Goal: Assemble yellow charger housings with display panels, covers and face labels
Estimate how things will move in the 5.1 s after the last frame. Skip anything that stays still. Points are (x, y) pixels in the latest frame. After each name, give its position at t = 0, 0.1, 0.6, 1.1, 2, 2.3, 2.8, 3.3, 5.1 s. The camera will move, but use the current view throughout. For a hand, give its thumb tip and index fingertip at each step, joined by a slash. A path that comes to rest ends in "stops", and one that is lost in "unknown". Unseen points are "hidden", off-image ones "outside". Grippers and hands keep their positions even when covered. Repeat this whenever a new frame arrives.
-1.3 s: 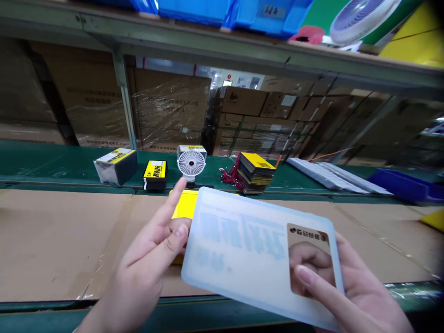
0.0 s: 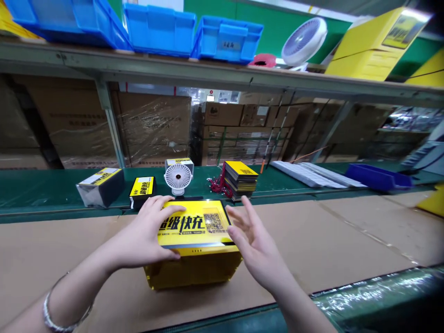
left hand: (178, 254)/(186, 211) (181, 253)/(186, 212) (187, 253)/(188, 214) (192, 260)/(191, 216) (182, 249)/(187, 220) (190, 247)/(187, 216) (190, 256)/(187, 214) (175, 237)/(166, 207) (162, 251)/(158, 240)
right hand: (231, 227)/(236, 202) (226, 232)/(224, 210) (229, 240)/(223, 219) (230, 243)/(225, 220) (232, 245)/(225, 222) (232, 242)/(225, 221) (231, 246)/(221, 212) (206, 209)/(204, 198) (222, 261)/(229, 232)

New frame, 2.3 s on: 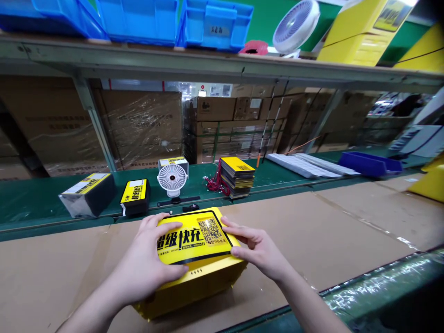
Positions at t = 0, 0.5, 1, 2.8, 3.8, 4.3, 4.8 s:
yellow charger housing: (192, 272) (192, 272) (192, 272) (188, 254) (357, 199) stops
left hand: (184, 264)/(180, 225) (185, 276)/(179, 223) (166, 253)/(156, 216) (154, 268)/(150, 253) (207, 265)/(201, 248) unknown
right hand: (232, 252)/(223, 228) (231, 258)/(218, 217) (202, 215)/(199, 202) (222, 276)/(228, 242) (241, 189)/(247, 177) (229, 173)/(233, 168) (232, 164)/(235, 163)

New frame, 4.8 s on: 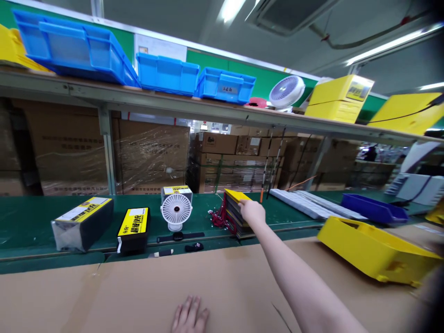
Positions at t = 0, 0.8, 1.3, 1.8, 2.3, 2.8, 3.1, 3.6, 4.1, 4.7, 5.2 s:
yellow QR code display panel: (239, 197) (150, 297) (162, 325) (162, 332) (162, 323) (162, 316) (160, 316) (161, 317) (162, 324) (156, 328) (155, 328)
clear protective film: hidden hidden hidden hidden hidden hidden hidden hidden (166, 315) (291, 283) hidden
left hand: (208, 326)/(208, 309) (155, 287)/(162, 283) (157, 304)/(166, 293) (151, 308)/(165, 294) (153, 301)/(172, 292) (155, 300)/(168, 287) (156, 301)/(166, 286) (155, 300)/(171, 289) (161, 316)/(179, 295) (152, 304)/(164, 289) (154, 305)/(159, 286)
right hand: (240, 201)/(243, 200) outside/(165, 325) outside outside outside/(174, 316) outside/(170, 316) outside/(170, 316) outside/(177, 306) (183, 319)/(185, 307) (327, 300)/(329, 297) outside

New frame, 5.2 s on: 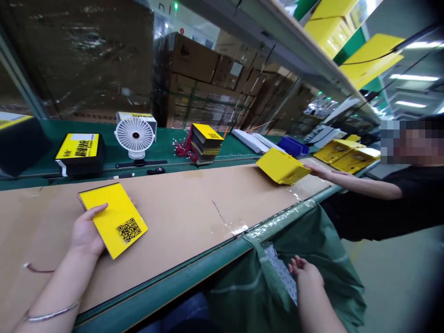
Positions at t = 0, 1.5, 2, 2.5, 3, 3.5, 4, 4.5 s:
yellow QR code display panel: (114, 218) (105, 213) (105, 213) (100, 212) (119, 197) (130, 205) (137, 200) (135, 198)
left hand: (111, 206)/(118, 194) (96, 198)/(107, 191) (94, 196)/(106, 190) (88, 195)/(107, 189) (106, 192)/(97, 186) (88, 196)/(107, 196) (95, 192)/(109, 193) (84, 194)/(93, 189)
right hand: (307, 240)/(308, 239) (154, 178)/(155, 175) (156, 180)/(156, 168) (123, 247)/(113, 210) (152, 201)/(139, 196) (147, 204)/(146, 194) (146, 199)/(145, 198) (144, 200)/(144, 198)

